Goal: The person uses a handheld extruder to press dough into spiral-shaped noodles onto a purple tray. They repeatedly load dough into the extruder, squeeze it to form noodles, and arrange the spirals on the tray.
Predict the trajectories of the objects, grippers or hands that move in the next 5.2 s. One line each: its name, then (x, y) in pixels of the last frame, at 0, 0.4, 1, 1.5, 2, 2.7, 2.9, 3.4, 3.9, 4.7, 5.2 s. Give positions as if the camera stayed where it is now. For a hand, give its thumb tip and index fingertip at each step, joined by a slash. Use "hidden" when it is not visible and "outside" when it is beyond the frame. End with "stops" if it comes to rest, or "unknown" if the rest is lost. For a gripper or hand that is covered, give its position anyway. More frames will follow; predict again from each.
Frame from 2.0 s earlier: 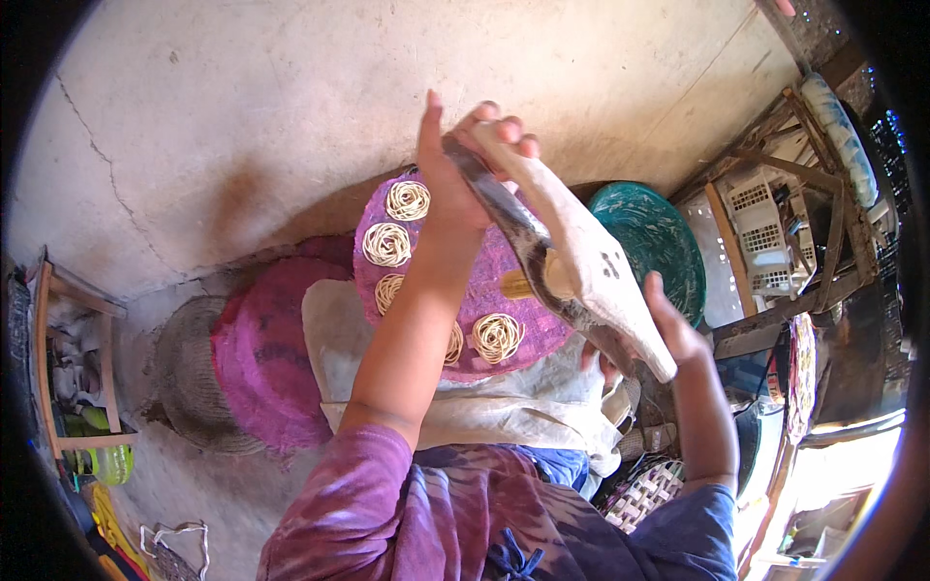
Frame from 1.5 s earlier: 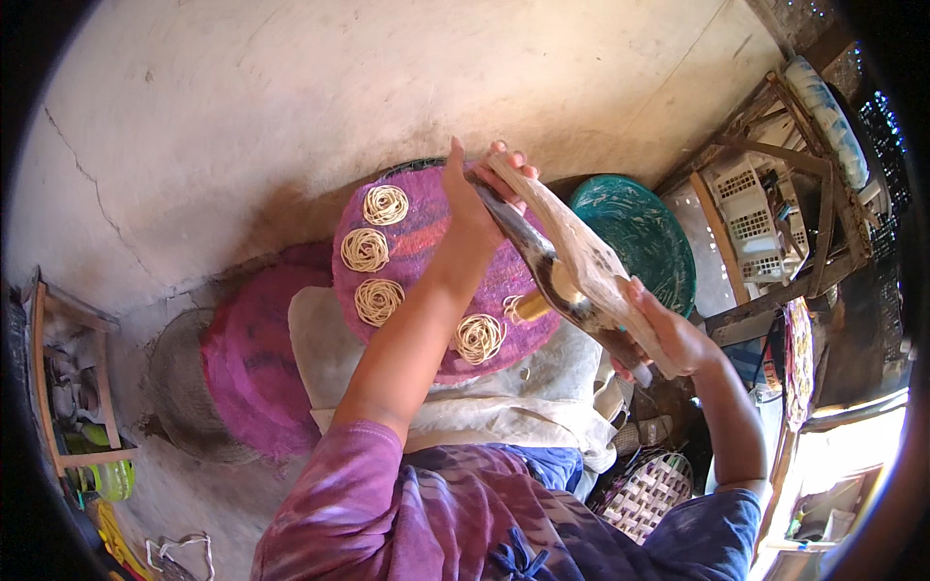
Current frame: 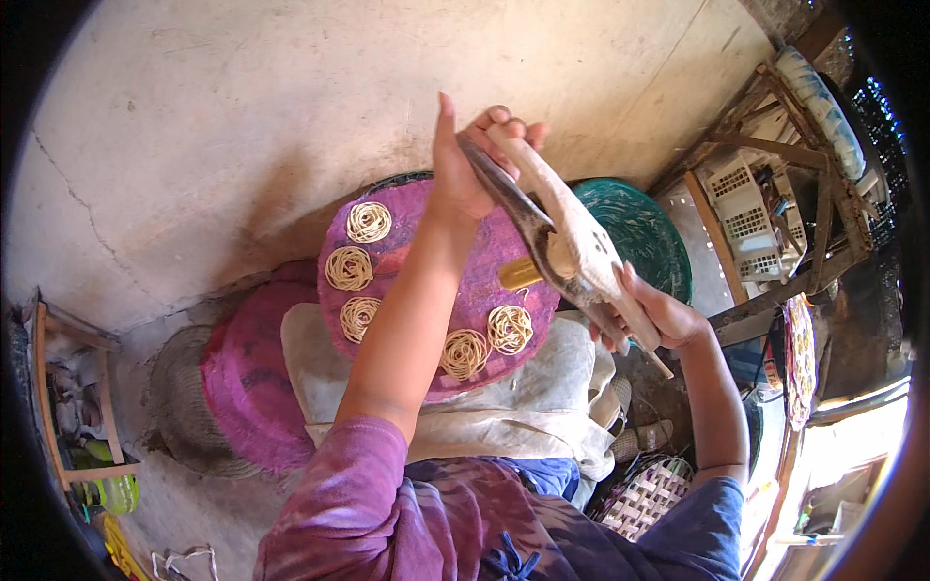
light wooden extruder plunger: (584, 241) (573, 234) (587, 240) (569, 229) (555, 190) (535, 191) (544, 192) (554, 188) (537, 181) (559, 187) (615, 207)
dark extruder handle with brass barrel: (546, 261) (547, 256) (568, 262) (548, 257) (531, 210) (516, 216) (525, 212) (528, 202) (508, 191) (529, 195) (579, 205)
left hand: (445, 103)/(492, 124) (448, 122)/(485, 137) (472, 136)/(498, 150) (436, 139)/(457, 151) (422, 80)/(456, 103) (418, 112)/(427, 123) (438, 118)/(445, 127) (491, 154)/(508, 186) (481, 153)/(486, 184) (479, 246)/(488, 226) (487, 245)/(508, 214)
right hand: (634, 260)/(588, 298) (621, 250)/(612, 319) (638, 255)/(621, 309) (583, 259)/(540, 276) (603, 209)/(582, 257) (579, 200)/(588, 255) (587, 199)/(592, 244) (594, 208)/(585, 243) (574, 203)/(555, 221) (591, 213)/(566, 233) (643, 238)/(609, 255)

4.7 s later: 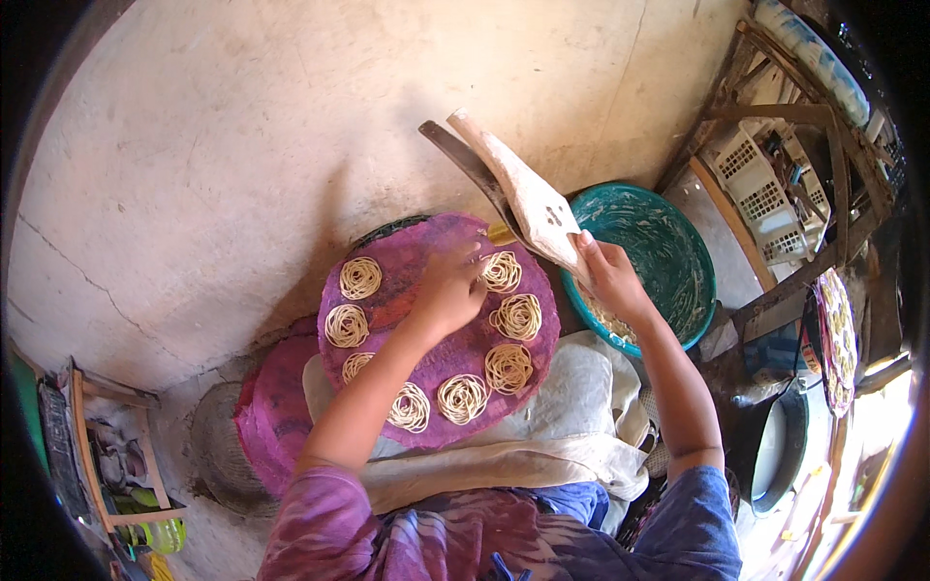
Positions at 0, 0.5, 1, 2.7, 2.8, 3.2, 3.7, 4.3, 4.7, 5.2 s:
light wooden extruder plunger: (542, 211) (601, 223) (415, 421) (412, 386) (399, 407) (386, 454) (424, 522) (625, 253) (280, 295) hidden
dark extruder handle with brass barrel: (511, 225) (563, 228) (211, 360) (386, 426) (374, 442) (415, 409) (476, 354) (401, 284) (84, 300) (240, 300)
dough-covered wooden spatula: (645, 350) (645, 350) (645, 350) (645, 350) (645, 350) (645, 350) (641, 343) (638, 337) (636, 334) (644, 292)
left hand: (474, 283)/(481, 261) (474, 286)/(491, 250) (129, 336)/(186, 339) (297, 418)/(272, 386) (321, 432)/(298, 392) (442, 488)/(458, 462) (492, 440)/(515, 419) (422, 296)/(429, 241) (116, 290)/(123, 254) (260, 292)/(222, 254)
right hand: (578, 233)/(560, 258) (636, 253)/(605, 275) (496, 364)/(482, 349) (475, 420)/(467, 363) (461, 436)/(452, 376) (470, 466)/(454, 413) (417, 512)/(335, 465) (739, 235)/(722, 229) (638, 347)/(645, 334) (656, 300)/(656, 300)

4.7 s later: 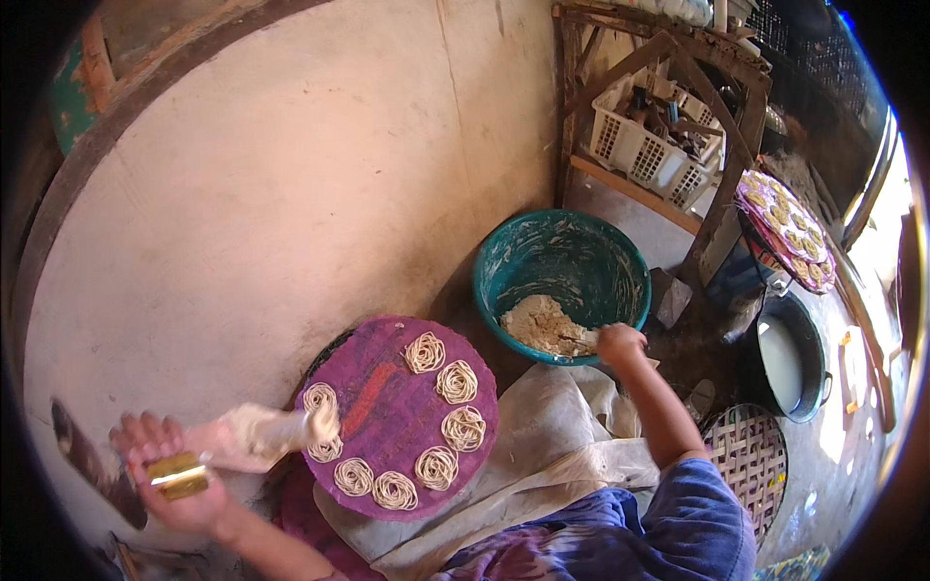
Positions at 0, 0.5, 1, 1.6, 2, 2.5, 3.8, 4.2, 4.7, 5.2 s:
light wooden extruder plunger: (254, 436) hidden hidden hidden hidden (297, 398) hidden (249, 454) (240, 418) (243, 375)
dark extruder handle with brass barrel: (116, 472) (230, 448) (243, 455) (319, 449) (303, 442) (420, 372) (312, 383) (292, 364) (297, 331) (137, 420)
dough-covered wooden spatula: (584, 343) (574, 303) (548, 318) (563, 308) (552, 330) (552, 354) (307, 448) (287, 358) (343, 368) (347, 374)
left hand: (137, 461)/(133, 435) (242, 438)/(203, 417) (265, 444)/(225, 427) (305, 439)/(279, 425) (326, 450)/(274, 417) (411, 367)/(394, 363) (332, 385)/(301, 381) (306, 363)/(287, 356) (302, 341)/(278, 342) (138, 392)/(134, 379)
right hand: (593, 352)/(596, 337) (590, 303)/(591, 303) (558, 326)/(550, 324) (592, 312)/(582, 304) (563, 337)/(555, 334) (626, 350)/(606, 341) (411, 413)/(385, 396) (422, 375)/(369, 340) (427, 412)/(394, 373) (429, 410)/(403, 383)

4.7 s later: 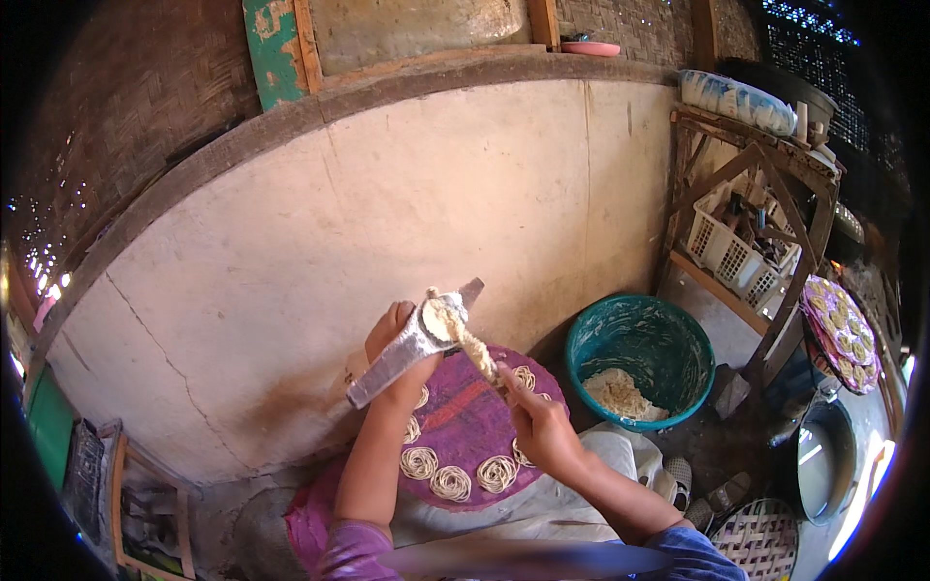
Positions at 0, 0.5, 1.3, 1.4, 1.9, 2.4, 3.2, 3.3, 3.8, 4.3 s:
light wooden extruder plunger: (356, 370) (385, 335) (399, 354) (417, 405) (447, 445) (445, 352) (435, 340) (448, 350) (581, 414) (506, 428)
dark extruder handle with brass barrel: (436, 321) (266, 330) (283, 317) (327, 303) (369, 329) (305, 360) (344, 337) (337, 326) (396, 375) (467, 462)
dough-covered wooden spatula: (475, 350) (466, 366) (538, 364) (539, 380) (521, 444) (500, 393) (622, 388) (627, 393) (636, 413) (636, 413)
left hand: (435, 331)/(418, 324) (285, 310)/(280, 301) (303, 299)/(307, 299) (340, 305)/(344, 310) (375, 332)/(381, 343) (315, 341)/(325, 347) (377, 317)/(374, 312) (361, 309)/(364, 310) (435, 375)/(431, 361) (492, 476)/(497, 445)
right hand: (519, 409)/(506, 370) (514, 416)/(502, 389) (579, 414)/(564, 385) (598, 407)/(577, 388) (593, 433)/(562, 422) (545, 434)/(536, 411) (649, 402)/(643, 392) (637, 402)/(637, 384) (614, 393)/(552, 418) (514, 486)/(513, 393)

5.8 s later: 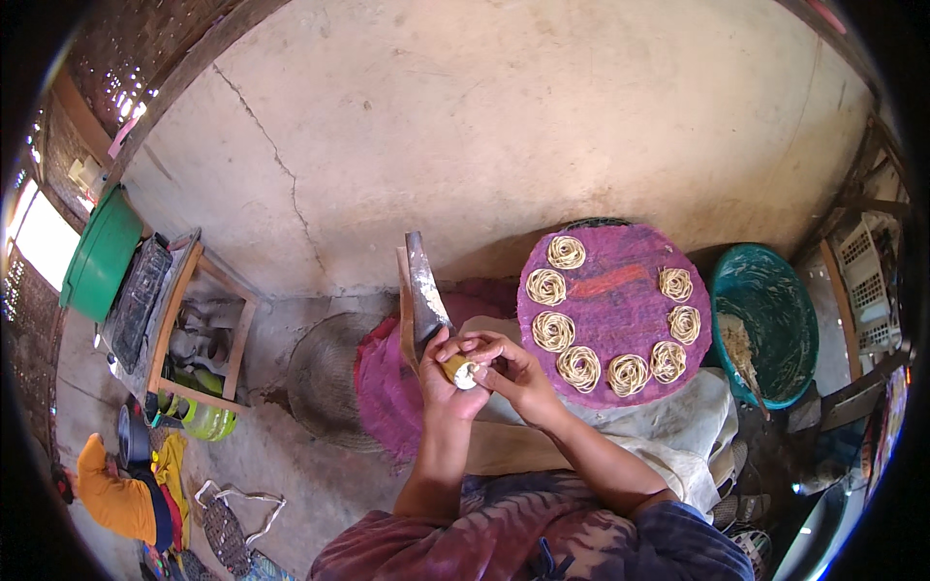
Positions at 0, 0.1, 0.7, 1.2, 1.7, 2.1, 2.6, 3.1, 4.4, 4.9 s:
light wooden extruder plunger: (405, 312) (404, 313) (384, 315) (380, 324) (326, 318) (574, 380) (687, 257) (660, 274) (693, 266) (690, 274)
dark extruder handle with brass barrel: (436, 337) (433, 337) (411, 334) (409, 335) (348, 353) (526, 393) (646, 296) (634, 303) (676, 292) (673, 295)
left hand: (436, 328)/(433, 363) (436, 328)/(431, 363) (412, 328)/(411, 362) (412, 327)/(413, 360) (381, 345)/(370, 334) (541, 429)/(565, 359) (565, 155)/(606, 155) (536, 187)/(560, 186) (589, 175)/(604, 181) (598, 191)/(609, 199)
right hand: (477, 379)/(472, 360) (476, 383)/(470, 363) (451, 382)/(448, 362) (450, 369)/(453, 355) (544, 493)/(522, 487) (645, 453)/(588, 433) (739, 307)/(684, 349) (704, 303)/(682, 338) (738, 284)/(724, 334) (731, 294)/(723, 341)

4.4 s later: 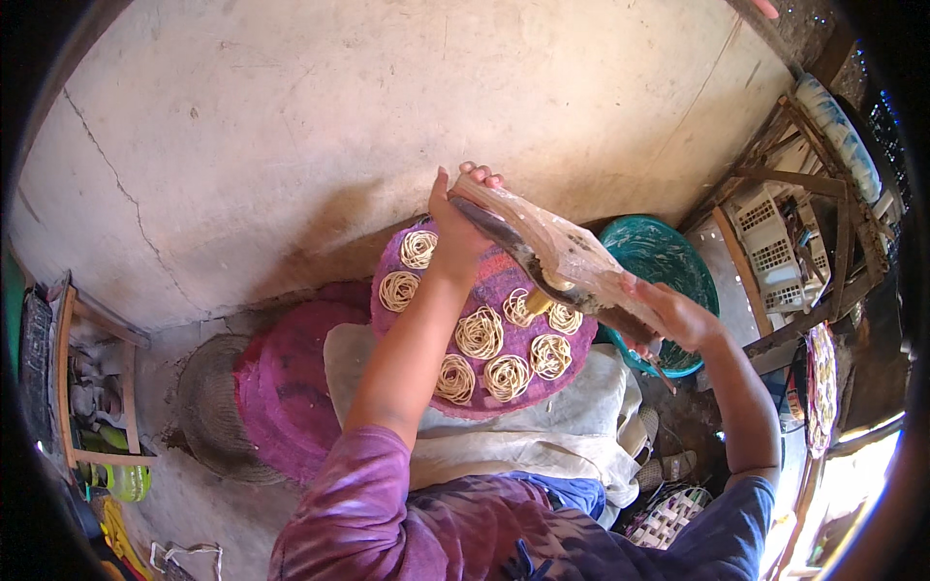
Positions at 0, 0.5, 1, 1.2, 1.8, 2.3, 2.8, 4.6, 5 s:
light wooden extruder plunger: (570, 256) (567, 263) (506, 240) (465, 231) (482, 245) (518, 221) (518, 211) (408, 500) (391, 490)
dark extruder handle with brass barrel: (551, 286) (548, 288) (486, 267) (457, 264) (469, 275) (506, 250) (502, 238) (316, 437) (313, 420)
round purple tray: (484, 314) (484, 314) (484, 314) (484, 314) (484, 314) (484, 314) (484, 314) (470, 328) (468, 326)
left hand: (443, 162)/(460, 167) (454, 178)/(467, 186) (389, 158)/(397, 166) (349, 163)/(358, 171) (363, 183)/(369, 188) (399, 160)/(409, 169) (391, 150)/(401, 162) (293, 382)/(328, 458) (286, 368)/(320, 442)
right hand: (625, 272)/(613, 324) (618, 283)/(613, 330) (559, 248)/(549, 296) (526, 244)/(530, 295) (537, 250)/(543, 301) (564, 221)/(576, 277) (565, 218)/(579, 264) (490, 444)/(474, 444) (490, 316)/(470, 304)

